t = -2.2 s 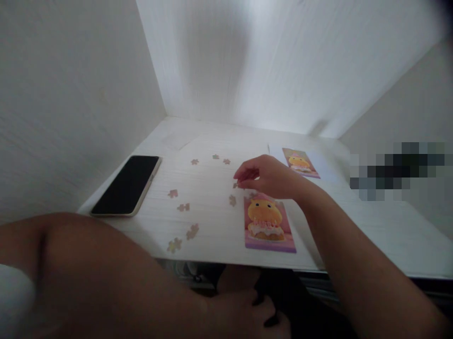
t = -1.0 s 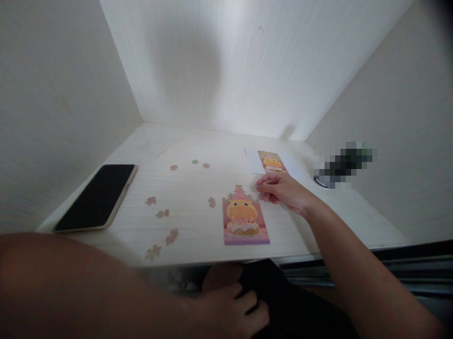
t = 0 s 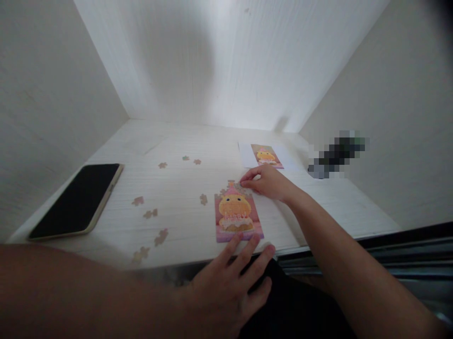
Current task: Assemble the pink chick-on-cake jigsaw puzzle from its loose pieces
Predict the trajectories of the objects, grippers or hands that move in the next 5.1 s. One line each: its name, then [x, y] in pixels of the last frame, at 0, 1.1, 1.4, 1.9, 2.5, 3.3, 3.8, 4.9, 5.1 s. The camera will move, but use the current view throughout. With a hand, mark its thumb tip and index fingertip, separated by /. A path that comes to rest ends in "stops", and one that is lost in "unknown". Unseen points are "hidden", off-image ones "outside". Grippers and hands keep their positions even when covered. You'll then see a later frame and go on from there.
small tan jigsaw piece: [197, 161] [197, 161] [197, 161] [197, 161] [197, 161] [196, 162] [244, 175] [245, 184] [245, 184]
left hand: [257, 312]/[271, 281] [255, 303]/[264, 280] [255, 307]/[263, 280] [255, 301]/[263, 281] [257, 293]/[263, 277] [258, 298]/[272, 279] [253, 312]/[265, 286] [252, 310]/[263, 286] [250, 310]/[262, 286]
right hand: [241, 184]/[240, 186] [239, 183]/[237, 185] [240, 186]/[237, 186] [240, 187]/[236, 185] [238, 187]/[234, 188] [199, 165]/[191, 162] [241, 180]/[242, 172] [244, 189]/[245, 183] [245, 189]/[247, 186]

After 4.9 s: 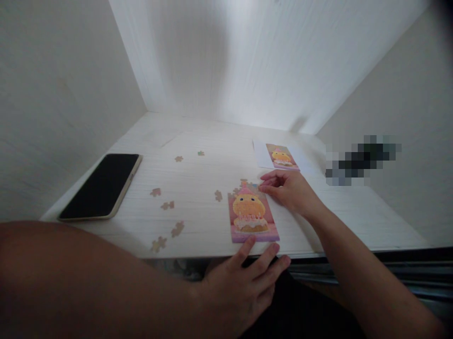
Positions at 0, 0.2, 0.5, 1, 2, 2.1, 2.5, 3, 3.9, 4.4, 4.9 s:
small dusty-pink jigsaw piece: [218, 196] [218, 196] [218, 196] [218, 196] [218, 196] [218, 196] [218, 196] [218, 196] [217, 194] [240, 178] [244, 175]
left hand: [263, 310]/[274, 287] [262, 309]/[273, 288] [261, 309]/[273, 288] [258, 313]/[274, 289] [256, 312]/[273, 286] [257, 313]/[273, 288] [257, 313]/[273, 286] [257, 310]/[273, 285] [269, 333]/[295, 318] outside/[294, 325] outside/[291, 324]
right hand: [259, 188]/[260, 182] [259, 188]/[261, 186] [260, 187]/[263, 186] [260, 184]/[266, 186] [260, 182]/[265, 186] [260, 187]/[261, 187] [261, 188]/[262, 188] [260, 188]/[262, 188] [221, 197]/[209, 195] [242, 181]/[233, 176] [246, 176]/[240, 173]

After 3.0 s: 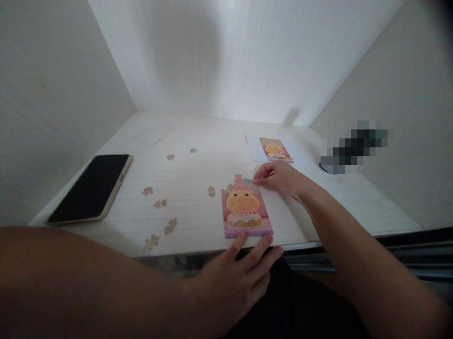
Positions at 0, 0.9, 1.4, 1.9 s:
small dusty-pink jigsaw piece: [211, 191] [210, 191] [233, 173] [237, 170]
left hand: [253, 301]/[269, 276] [265, 321]/[290, 306] [262, 333]/[289, 313] [263, 336]/[287, 312]
right hand: [253, 182]/[256, 182] [214, 193]/[202, 191] [235, 176]/[226, 171] [238, 170]/[232, 168]

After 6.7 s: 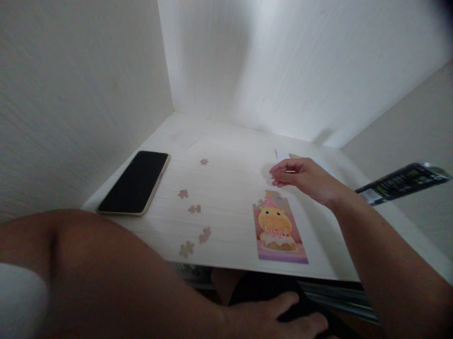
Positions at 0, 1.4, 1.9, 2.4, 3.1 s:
small pinkish-brown jigsaw piece: [204, 162] [204, 162] [206, 165] [252, 192] [255, 196]
left hand: outside [296, 321]/[316, 308] [277, 317]/[306, 331] outside outside/[328, 336]
right hand: [272, 177]/[271, 176] [252, 174]/[252, 173] [210, 169]/[203, 165] [255, 197]/[253, 193] [255, 199]/[254, 198]

